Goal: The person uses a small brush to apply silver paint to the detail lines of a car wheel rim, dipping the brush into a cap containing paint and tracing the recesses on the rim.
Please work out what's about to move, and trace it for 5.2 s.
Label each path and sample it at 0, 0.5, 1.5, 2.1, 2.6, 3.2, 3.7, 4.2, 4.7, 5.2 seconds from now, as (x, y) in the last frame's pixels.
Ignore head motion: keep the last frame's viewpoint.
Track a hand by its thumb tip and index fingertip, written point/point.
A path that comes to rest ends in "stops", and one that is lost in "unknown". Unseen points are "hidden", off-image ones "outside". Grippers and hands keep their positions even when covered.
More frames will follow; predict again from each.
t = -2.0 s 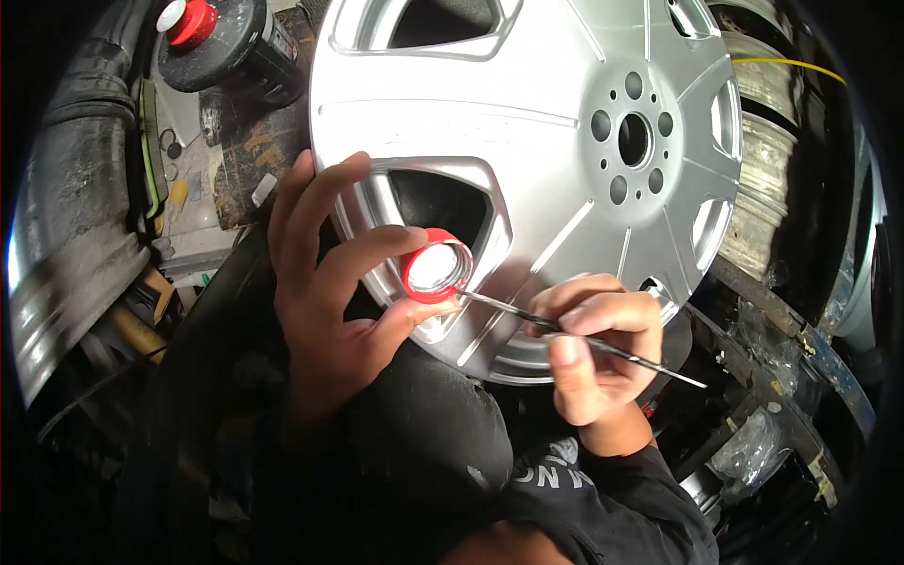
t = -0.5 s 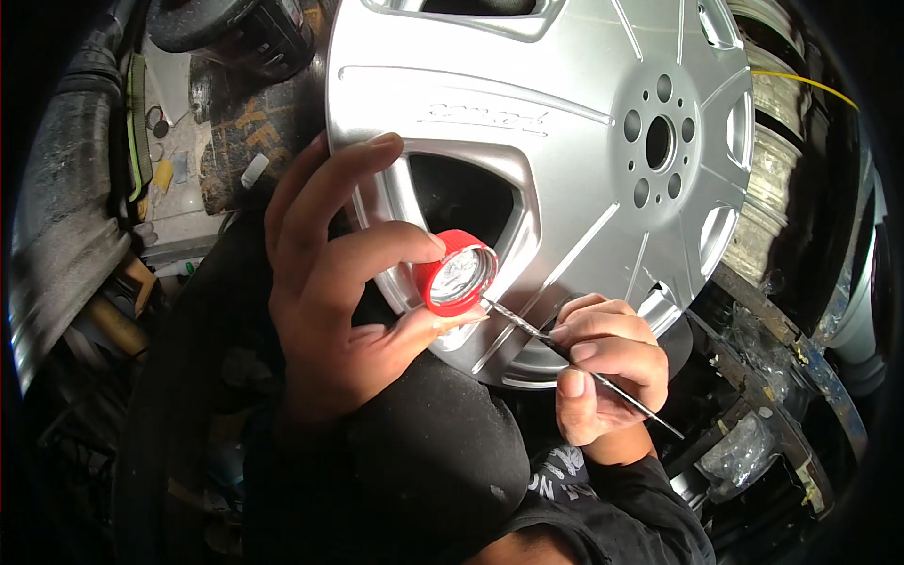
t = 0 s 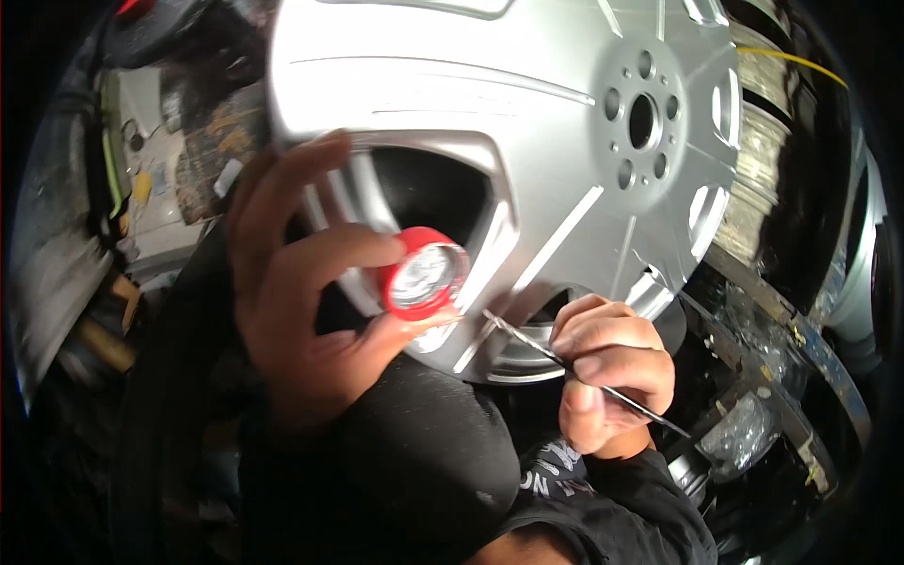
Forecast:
red bottle cap with silver paint: (424, 274) (323, 279) (279, 281) (295, 278) (295, 281) (296, 281) (308, 277) (319, 277) (306, 279) (325, 285)
thin black paintbrush: (585, 374) (616, 405) (617, 395) (618, 395) (618, 395) (661, 392) (610, 406) (623, 407) (600, 393) (653, 418)
left hand: (403, 294)/(366, 244) (365, 317)/(274, 221) (344, 312)/(254, 254) (376, 290)/(288, 221) (374, 289)/(284, 219) (369, 299)/(275, 223) (367, 302)/(270, 218) (381, 314)/(283, 219) (363, 309)/(265, 217) (375, 316)/(275, 215)
right hand: (570, 385)/(586, 371) (595, 390)/(603, 383) (584, 371)/(591, 362) (586, 372)/(592, 362) (588, 371)/(592, 362) (656, 392)/(645, 384) (591, 405)/(579, 358) (596, 399)/(584, 359) (584, 395)/(571, 352) (629, 408)/(617, 395)

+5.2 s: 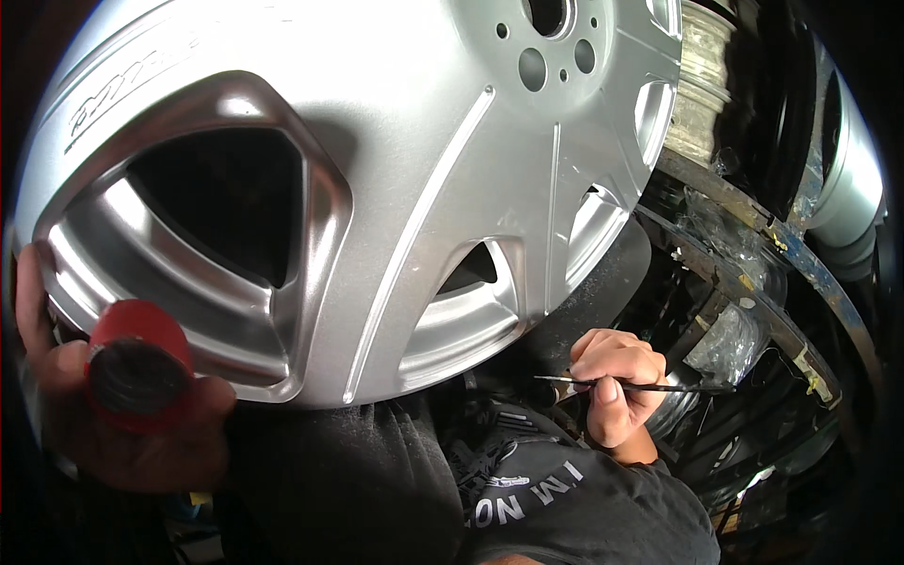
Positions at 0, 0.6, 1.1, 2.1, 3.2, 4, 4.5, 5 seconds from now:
red bottle cap with silver paint: (140, 367) (235, 338) (238, 345) (194, 354) (191, 362) (191, 362) (189, 363) (235, 336)
thin black paintbrush: (633, 386) (468, 413) (465, 433) (619, 359) (599, 370) (575, 370) (627, 419) (532, 417)
left hand: (218, 373)/(65, 316) (248, 339)/(153, 350) (259, 326)/(154, 352) (293, 388)/(110, 303) (259, 405)/(95, 311) (253, 399)/(101, 319) (249, 388)/(110, 320) (250, 352)/(163, 332)
right hand: (599, 377)/(580, 363) (442, 415)/(402, 409) (429, 431)/(393, 423) (615, 373)/(570, 335) (584, 353)/(563, 335) (550, 346)/(540, 332) (605, 417)/(588, 392) (569, 412)/(520, 426)

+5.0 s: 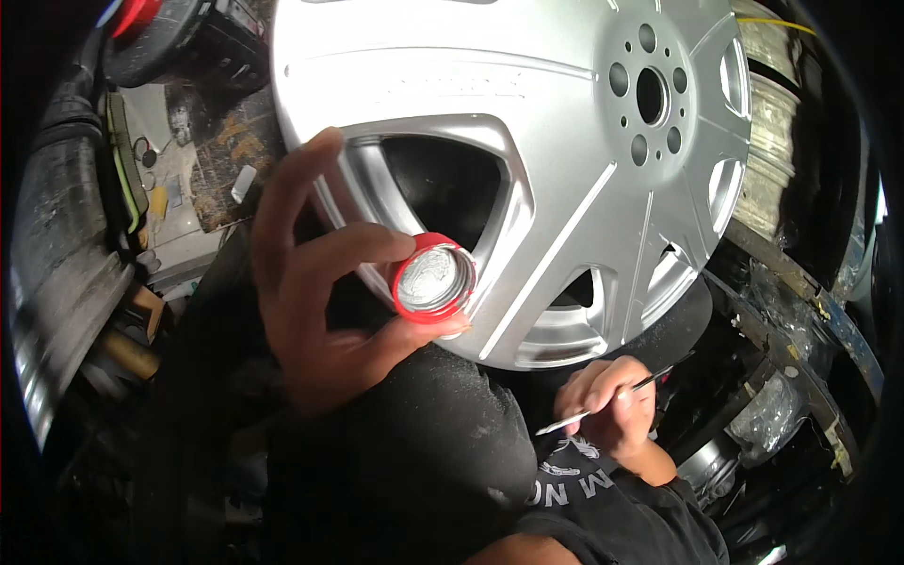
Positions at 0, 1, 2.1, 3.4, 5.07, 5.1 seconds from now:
red bottle cap with silver paint: (432, 277) (438, 273) (448, 272) (371, 288) (363, 293) (362, 293)
thin black paintbrush: (607, 400) (667, 441) (603, 379) (642, 381) stops
left hand: (423, 299)/(390, 252) (453, 296)/(414, 253) (450, 289)/(418, 247) (389, 307)/(295, 228) (372, 325)/(305, 257) (370, 325)/(304, 257)
right hand: (635, 398)/(597, 407) (715, 497)/(598, 438) (541, 359)/(560, 337) (614, 358)/(619, 346) stops

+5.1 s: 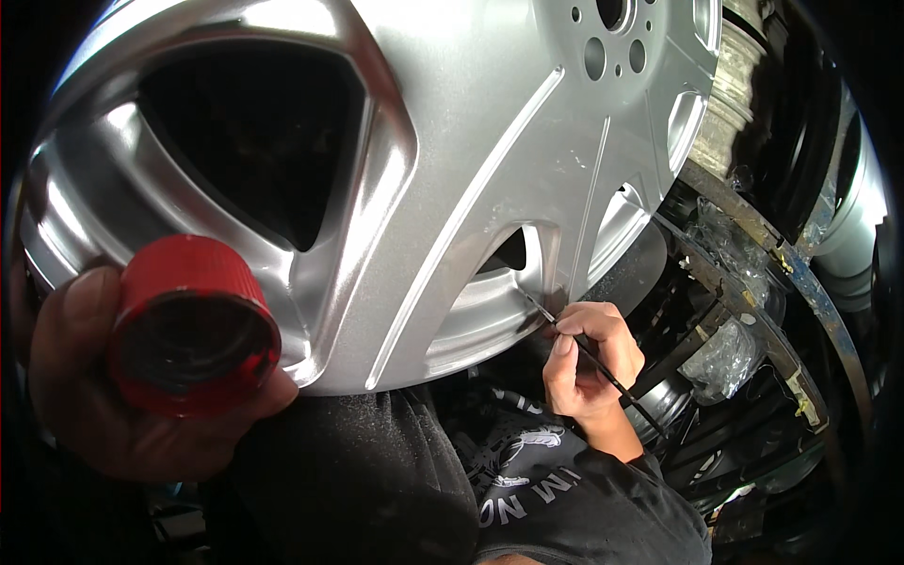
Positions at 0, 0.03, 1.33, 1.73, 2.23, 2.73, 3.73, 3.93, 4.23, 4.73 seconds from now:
red bottle cap with silver paint: (194, 328) (193, 327) (165, 298) (238, 288) (265, 361) (263, 320) (244, 327) (245, 329) (249, 335) (203, 369)
thin black paintbrush: (593, 360) (593, 360) (575, 408) (559, 492) (631, 539) (551, 516) (580, 399) (577, 393) (561, 403) (658, 382)
left hand: (221, 364)/(109, 304) (219, 364)/(108, 305) (211, 317)/(103, 242) (300, 328)/(179, 284) (332, 426)/(184, 278) (312, 321)/(180, 299) (312, 304)/(142, 319) (312, 297)/(137, 325) (316, 281)/(145, 331) (206, 276)/(130, 329)
right hand: (567, 331)/(570, 322) (567, 331)/(569, 321) (525, 446)/(512, 440) (576, 549)/(516, 507) (461, 549)/(476, 529) (395, 486)/(374, 464) (493, 392)/(485, 364) (498, 386)/(490, 361) (469, 393)/(455, 372) (624, 379)/(615, 360)

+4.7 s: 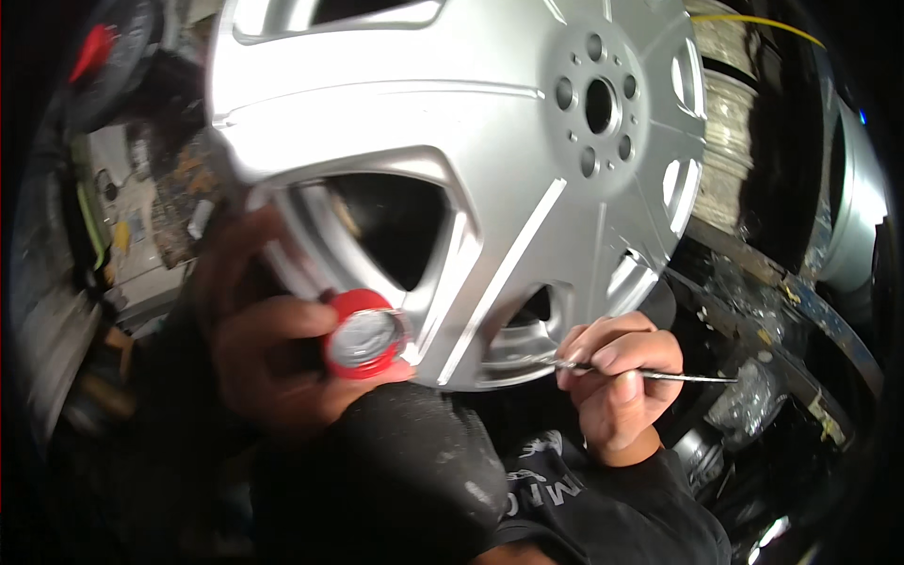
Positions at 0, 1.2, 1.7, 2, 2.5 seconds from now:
red bottle cap with silver paint: (363, 335) (312, 374) (322, 366) (329, 360) (240, 309)
thin black paintbrush: (633, 373) (608, 386) (610, 393) (648, 411) (670, 359)
left hand: (374, 287)/(317, 307) (321, 413)/(221, 320) (344, 408)/(262, 315) (353, 407)/(289, 315) (262, 339)/(170, 217)
right hand: (610, 373)/(600, 358) (580, 359)/(579, 353) (595, 381)/(592, 372) (633, 404)/(617, 402) (677, 357)/(648, 366)

